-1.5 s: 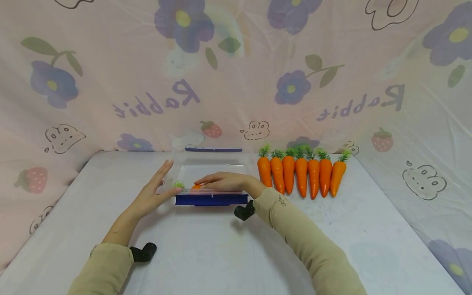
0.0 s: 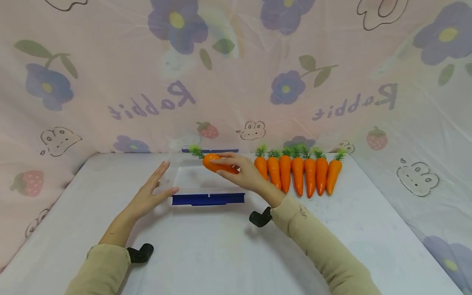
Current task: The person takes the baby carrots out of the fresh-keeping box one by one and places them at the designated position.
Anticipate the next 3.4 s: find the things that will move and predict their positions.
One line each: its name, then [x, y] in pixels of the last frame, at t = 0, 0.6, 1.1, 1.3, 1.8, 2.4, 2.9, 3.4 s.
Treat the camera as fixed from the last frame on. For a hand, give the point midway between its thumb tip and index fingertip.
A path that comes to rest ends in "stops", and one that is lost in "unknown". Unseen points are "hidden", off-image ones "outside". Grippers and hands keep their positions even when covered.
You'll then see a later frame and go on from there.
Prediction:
orange toy carrot with green top: [218, 163] [241, 158] [262, 158] [270, 157] [289, 158] [312, 160] [329, 163] [343, 169]
right hand: [216, 168] [240, 161] [261, 159] [270, 158] [289, 158] [313, 158] [332, 160] [346, 165]

